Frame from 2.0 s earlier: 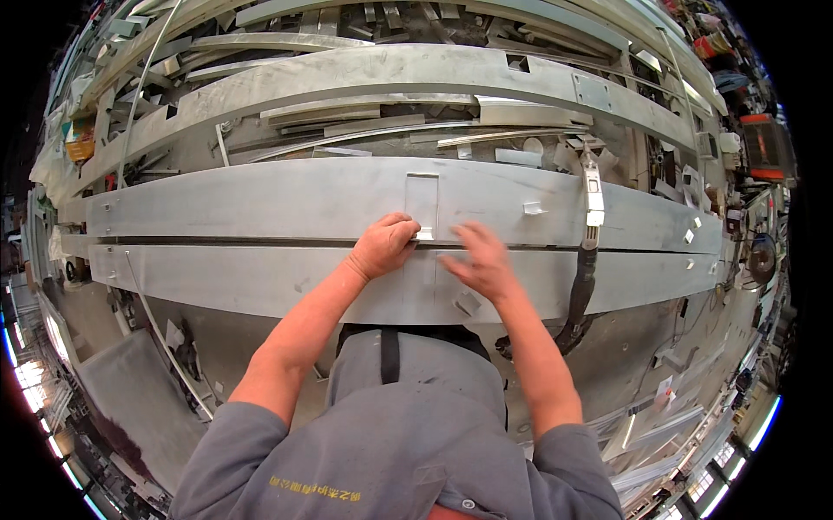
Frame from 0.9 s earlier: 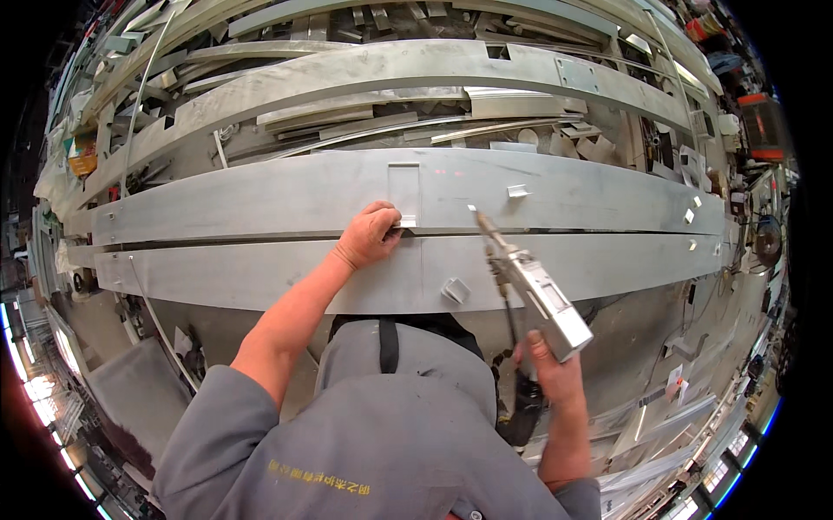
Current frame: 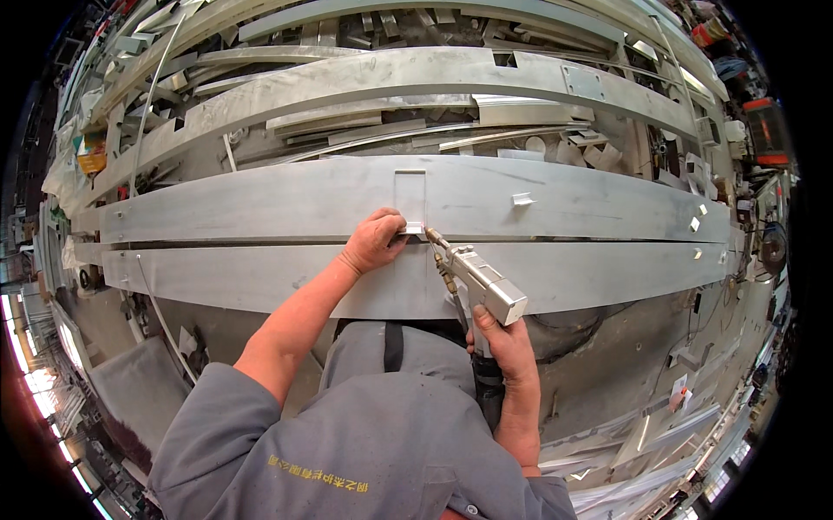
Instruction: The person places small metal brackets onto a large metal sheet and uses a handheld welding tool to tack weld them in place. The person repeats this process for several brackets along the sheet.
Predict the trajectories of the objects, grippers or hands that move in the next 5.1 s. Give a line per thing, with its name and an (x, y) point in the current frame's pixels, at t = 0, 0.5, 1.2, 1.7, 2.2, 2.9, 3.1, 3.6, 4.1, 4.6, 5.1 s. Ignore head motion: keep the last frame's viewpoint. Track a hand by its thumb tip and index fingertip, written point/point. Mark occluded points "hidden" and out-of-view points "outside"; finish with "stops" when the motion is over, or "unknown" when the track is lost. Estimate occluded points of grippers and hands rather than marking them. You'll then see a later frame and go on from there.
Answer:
silver handheld welding gun: (483, 283) (480, 279) (482, 281) (507, 293) (592, 295) (631, 369) (608, 376) (552, 402) (473, 322) (489, 248) (496, 219)
small metal angle bracket: (522, 200) (522, 200) (522, 200) (522, 200) (525, 198) (528, 194) (478, 166) (354, 195) (358, 197) (399, 188) (413, 176)
left hand: (401, 237)/(402, 226) (404, 239)/(400, 231) (407, 237)/(402, 231) (400, 239)/(401, 225) (505, 435)/(512, 422) (515, 197)/(522, 178) (456, 164)/(471, 155) (357, 193)/(354, 186) (353, 195)/(351, 190) (389, 189)/(389, 183) (399, 187)/(401, 181)
right hand: (475, 307)/(471, 307) (471, 304)/(468, 304) (471, 306)/(470, 308) (493, 319)/(491, 313) (563, 317)/(555, 307) (594, 396)/(584, 371) (571, 397)/(565, 371) (505, 434)/(516, 396) (445, 378)/(466, 330) (478, 320)/(476, 291) (485, 289)/(472, 266)

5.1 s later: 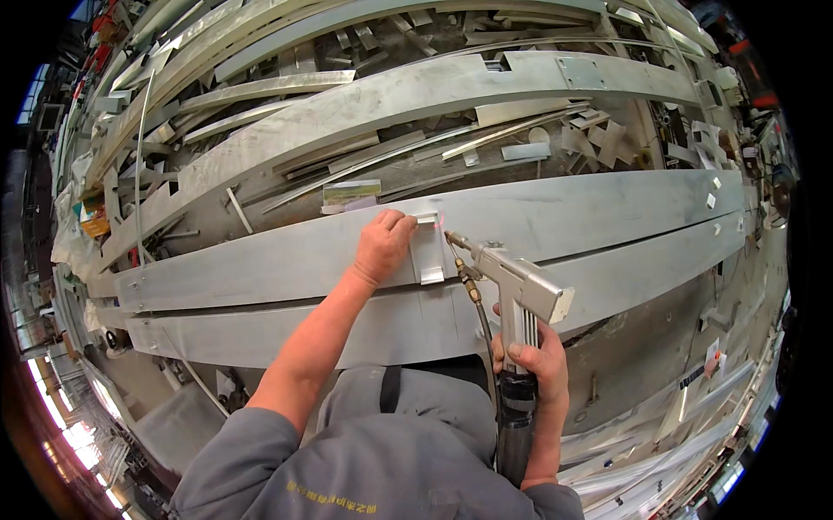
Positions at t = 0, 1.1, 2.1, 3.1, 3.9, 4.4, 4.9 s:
silver handheld welding gun: (521, 286) (511, 263) (507, 264) (544, 312) (378, 325) (356, 285) (353, 283)
left hand: (412, 229)/(413, 224) (412, 234)/(414, 226) (411, 234)/(412, 225) (417, 284)/(422, 226) (289, 275)/(263, 247) (281, 271)/(261, 253) (282, 272)/(261, 254)
right hand: (515, 349)/(500, 312) (511, 321)/(495, 295) (505, 316)/(490, 299) (530, 378)/(519, 330) (382, 384)/(400, 334) (351, 335)/(381, 305) (348, 332)/(379, 308)

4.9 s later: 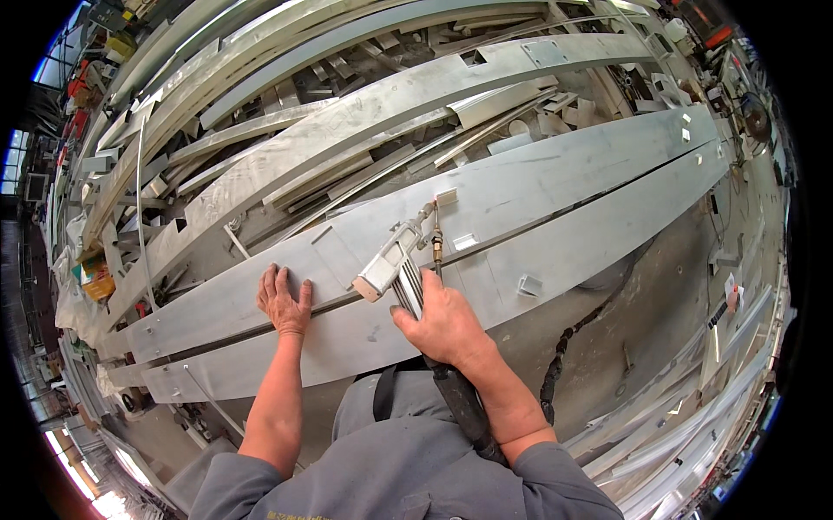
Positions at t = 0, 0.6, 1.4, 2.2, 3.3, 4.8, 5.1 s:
silver handheld welding gun: (394, 260) (396, 260) (395, 275) (405, 298) (412, 307) (414, 318) (409, 313)
right hand: (399, 309)/(423, 282) (401, 308)/(428, 289) (402, 324)/(427, 295) (407, 344)/(431, 323) (416, 353)/(439, 334) (414, 362)/(442, 347) (411, 358)/(438, 343)

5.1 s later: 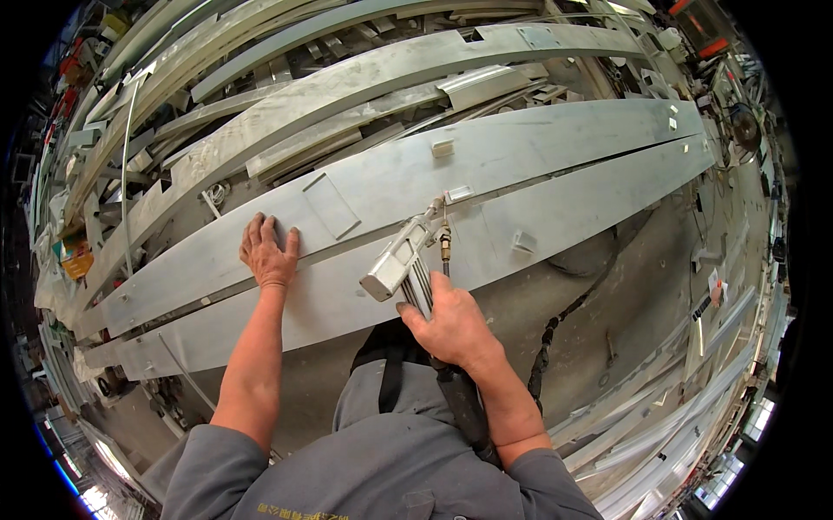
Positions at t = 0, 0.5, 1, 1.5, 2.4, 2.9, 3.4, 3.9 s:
silver handheld welding gun: (404, 259) (406, 252) (408, 257) (519, 228) (535, 163) (536, 158) stops
right hand: (405, 306)/(433, 293) (409, 297)/(437, 286) (413, 303)/(436, 291) (510, 300)/(502, 257) (561, 181)/(524, 191) (561, 175)/(527, 189) (561, 180)/(528, 193) (568, 172)/(523, 184)

